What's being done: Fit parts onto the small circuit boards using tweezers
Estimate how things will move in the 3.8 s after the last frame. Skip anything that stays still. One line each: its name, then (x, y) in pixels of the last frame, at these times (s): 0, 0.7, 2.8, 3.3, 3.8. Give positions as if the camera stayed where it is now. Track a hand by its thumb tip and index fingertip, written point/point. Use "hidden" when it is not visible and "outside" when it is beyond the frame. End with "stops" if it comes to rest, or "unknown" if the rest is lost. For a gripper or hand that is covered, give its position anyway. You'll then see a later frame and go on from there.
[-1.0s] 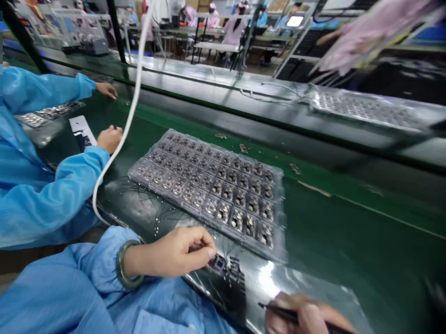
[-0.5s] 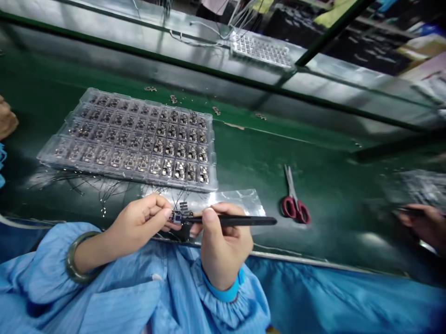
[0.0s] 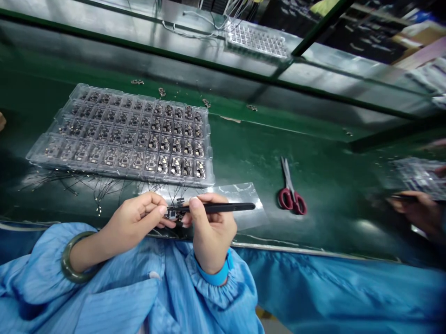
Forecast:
black tweezers: (217, 208) (218, 214) hidden (171, 215) (240, 53)
small circuit board: (175, 213) (176, 213) (140, 200) (153, 214) (203, 51)
left hand: (168, 207)/(166, 212) (168, 208)/(166, 213) (136, 193)/(143, 194) (144, 211)/(146, 214) (144, 202)/(155, 192)
right hand: (192, 197)/(198, 197) (185, 203)/(188, 201) unknown

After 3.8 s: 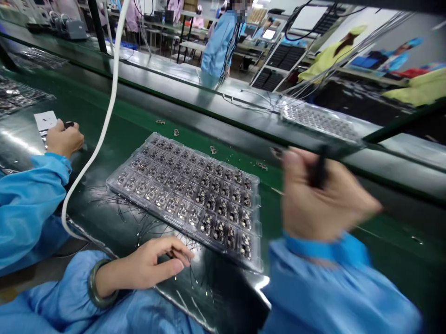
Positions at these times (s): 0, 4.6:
black tweezers: (320, 169) (256, 294)
left hand: (183, 263)/(193, 255) (219, 288)/(203, 278)
right hand: (298, 165)/(304, 151) (242, 276)/(210, 269)

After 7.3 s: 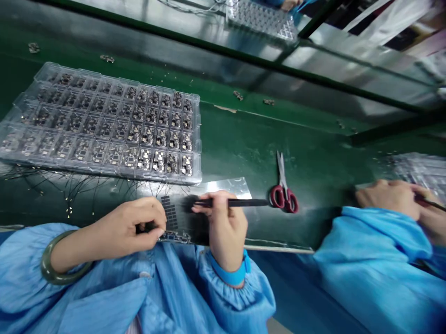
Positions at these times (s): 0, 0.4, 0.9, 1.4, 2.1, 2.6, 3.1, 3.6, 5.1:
black tweezers: (233, 202) (206, 206) (206, 206) (208, 207) (207, 207) (207, 206) (208, 214) (202, 215) (196, 251)
small circuit board: (176, 238) (170, 244) (169, 242) (169, 244) (168, 246) (168, 247) (168, 241) (167, 240) (166, 227)
left hand: (158, 230)/(160, 237) (160, 237)/(157, 245) (160, 235)/(157, 244) (159, 237)/(157, 245) (157, 238)/(157, 246) (157, 238)/(156, 246) (156, 233)/(155, 239) (158, 231)/(156, 238) (156, 220)/(157, 218)
right hand: (219, 195)/(209, 196) (185, 200)/(186, 202) (185, 199)/(186, 202) (186, 199)/(188, 202) (185, 200)/(187, 203) (186, 199)/(187, 201) (192, 208)/(191, 212) (179, 213)/(182, 214) (175, 230)/(171, 231)

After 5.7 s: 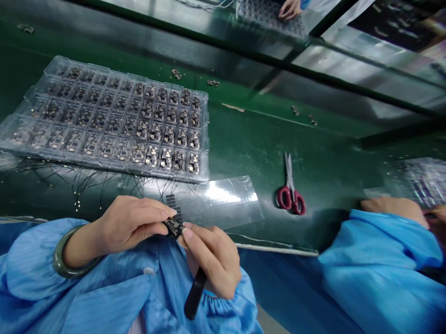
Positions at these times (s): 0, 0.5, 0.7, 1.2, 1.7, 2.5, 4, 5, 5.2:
black tweezers: (197, 286) (209, 254) (211, 254) (164, 160) (143, 117) (230, 213) (264, 238) (237, 214) (223, 215)
small circuit board: (174, 226) (178, 239) (171, 236) hidden hidden hidden hidden hidden hidden
small circuit board: hidden hidden hidden hidden hidden hidden (201, 168) (203, 202) (194, 200)
left hand: (164, 231)/(169, 222) (163, 234)/(165, 236) (159, 236)/(163, 227) (153, 221)/(158, 188) (147, 223)/(158, 214) (170, 60)/(168, 56) (192, 181)/(187, 181) (186, 209)/(187, 209) (180, 203)/(175, 210)
right hand: (181, 237)/(183, 228) (182, 245)/(177, 232) (181, 242)/(176, 239) (158, 73)/(149, 69) (147, 118)/(142, 108) (232, 207)/(231, 195) (248, 218)/(238, 207) (214, 201)/(203, 213) (201, 201)/(192, 213)

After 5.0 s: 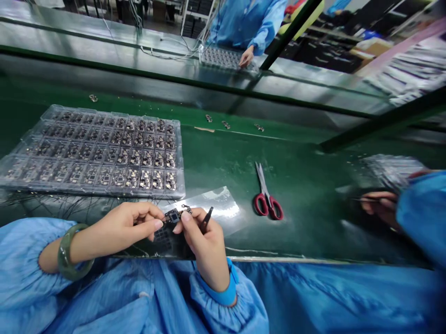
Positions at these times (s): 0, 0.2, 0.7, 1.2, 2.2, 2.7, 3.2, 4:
black tweezers: (206, 222) (193, 224) (203, 227) (206, 231) (207, 229) (203, 229) stops
small circuit board: (177, 214) (168, 213) (103, 134) hidden hidden hidden hidden hidden
left hand: (161, 223)/(165, 223) (155, 217)/(152, 225) (89, 136)/(92, 142) (101, 136)/(113, 141) (87, 129)/(98, 120) (73, 119)/(67, 114) (76, 118)/(71, 115) (74, 118)/(71, 110)
right hand: (184, 212)/(178, 225) (172, 213)/(168, 227) (185, 211)/(181, 219) (189, 214)/(187, 216) (189, 212)/(188, 215) (187, 212)/(185, 215) (186, 216)/(181, 221) (184, 215)/(181, 221)

